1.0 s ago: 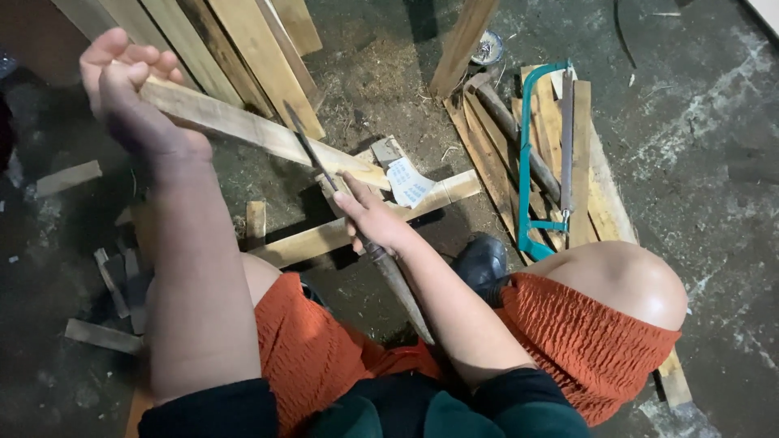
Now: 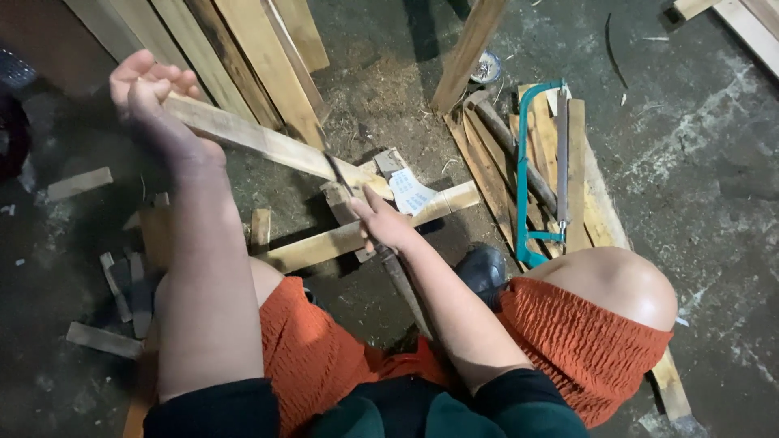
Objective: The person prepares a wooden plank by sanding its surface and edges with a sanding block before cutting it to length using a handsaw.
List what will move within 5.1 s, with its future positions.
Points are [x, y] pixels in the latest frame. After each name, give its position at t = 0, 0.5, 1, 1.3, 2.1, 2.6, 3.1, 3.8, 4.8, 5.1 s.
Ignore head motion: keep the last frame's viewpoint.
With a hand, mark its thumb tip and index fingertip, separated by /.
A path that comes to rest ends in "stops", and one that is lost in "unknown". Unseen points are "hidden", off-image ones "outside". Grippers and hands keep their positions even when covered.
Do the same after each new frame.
long knife with wooden handle: [374, 234] [378, 234] [386, 234] [378, 234] [364, 229] [365, 229] [369, 225] [372, 226] [414, 222] [379, 225]
left hand: [161, 87]/[148, 56] [169, 89]/[149, 58] [163, 92]/[143, 65] [161, 88]/[141, 62] [160, 88]/[140, 64] [164, 87]/[143, 62] [169, 92]/[155, 66] [167, 103]/[146, 70] [167, 91]/[151, 64] [171, 92]/[161, 62]
right hand: [354, 201]/[365, 185] [355, 198]/[375, 184] [370, 203]/[387, 191] [353, 198]/[372, 183] [344, 199]/[353, 179] [346, 198]/[352, 182] [346, 195]/[353, 174] [346, 194]/[343, 170] [397, 173]/[400, 150] [358, 180]/[359, 165]

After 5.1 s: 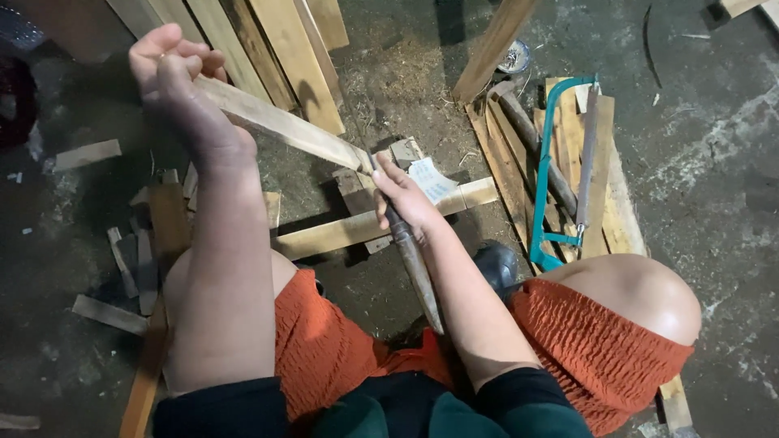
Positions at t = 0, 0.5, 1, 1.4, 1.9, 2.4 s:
long knife with wooden handle: [394, 219] [395, 220] [410, 219] [387, 222] [386, 222] [412, 219]
right hand: [376, 171]/[377, 155] [374, 177]/[369, 155] [388, 170]/[385, 151] [365, 180]/[363, 158] [361, 183]/[357, 159] [389, 178]/[393, 153]

